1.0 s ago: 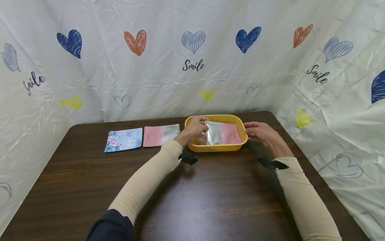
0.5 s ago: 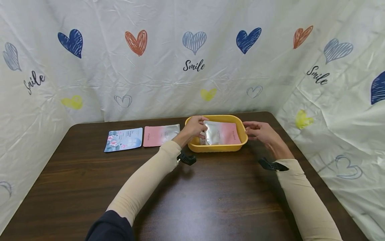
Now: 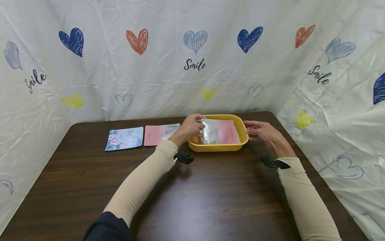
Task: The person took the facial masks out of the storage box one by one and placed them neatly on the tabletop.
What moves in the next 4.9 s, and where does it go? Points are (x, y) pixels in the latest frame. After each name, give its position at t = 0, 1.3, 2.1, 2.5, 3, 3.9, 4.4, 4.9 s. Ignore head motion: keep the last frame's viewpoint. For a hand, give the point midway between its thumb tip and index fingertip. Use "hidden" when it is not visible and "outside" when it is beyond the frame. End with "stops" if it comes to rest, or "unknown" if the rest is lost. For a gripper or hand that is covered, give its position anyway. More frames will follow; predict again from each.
pink and silver facial mask packet: (220, 132) (201, 127) (187, 127) (179, 128) (169, 128) (140, 141) (125, 151) (118, 159)
left hand: (211, 123) (192, 117) (178, 117) (170, 118) (160, 120) (128, 133) (112, 143) (107, 150)

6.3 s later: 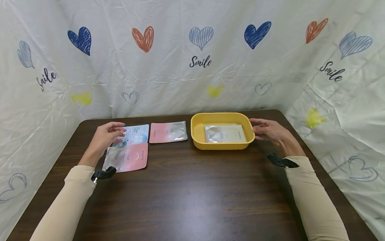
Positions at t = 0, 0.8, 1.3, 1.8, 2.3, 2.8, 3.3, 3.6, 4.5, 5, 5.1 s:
left hand: (128, 128) (176, 112) (199, 112) (210, 115) (219, 119) (221, 122) (222, 123) (222, 122) (216, 122) stops

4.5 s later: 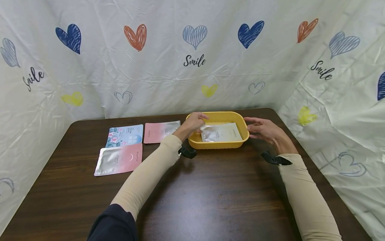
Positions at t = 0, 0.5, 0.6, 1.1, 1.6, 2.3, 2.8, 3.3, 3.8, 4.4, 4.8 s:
cream and silver facial mask packet: (221, 133) (223, 133) (222, 133) (223, 132) (224, 130) (220, 127) (208, 124) (195, 125) (176, 128) (154, 132) (154, 142)
left hand: (211, 121) (211, 121) (211, 122) (212, 120) (218, 123) (213, 119) (200, 117) (187, 117) (167, 121) (145, 127) (145, 136)

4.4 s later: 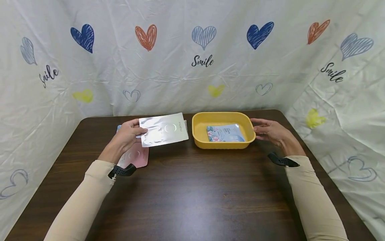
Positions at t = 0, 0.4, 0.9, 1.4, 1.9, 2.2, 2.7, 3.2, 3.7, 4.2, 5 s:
cream and silver facial mask packet: (163, 130) (163, 140) (169, 150) (171, 152) (178, 152) stops
left hand: (152, 126) (152, 134) (160, 143) (156, 140) (155, 137) (159, 131) (181, 121) (201, 115) (213, 117) (218, 118) (222, 123)

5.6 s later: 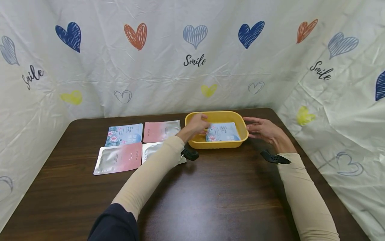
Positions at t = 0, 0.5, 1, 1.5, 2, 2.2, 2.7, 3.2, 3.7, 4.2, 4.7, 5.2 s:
blue floral facial mask packet: (223, 132) (223, 131) (225, 129) (220, 127) (206, 123) (199, 124) (171, 131) (146, 140) (129, 151) (117, 166) (114, 180) (113, 183)
left hand: (215, 122) (218, 123) (222, 125) (217, 120) (200, 116) (192, 117) (164, 124) (137, 134) (118, 142) (107, 157) (106, 169) (106, 174)

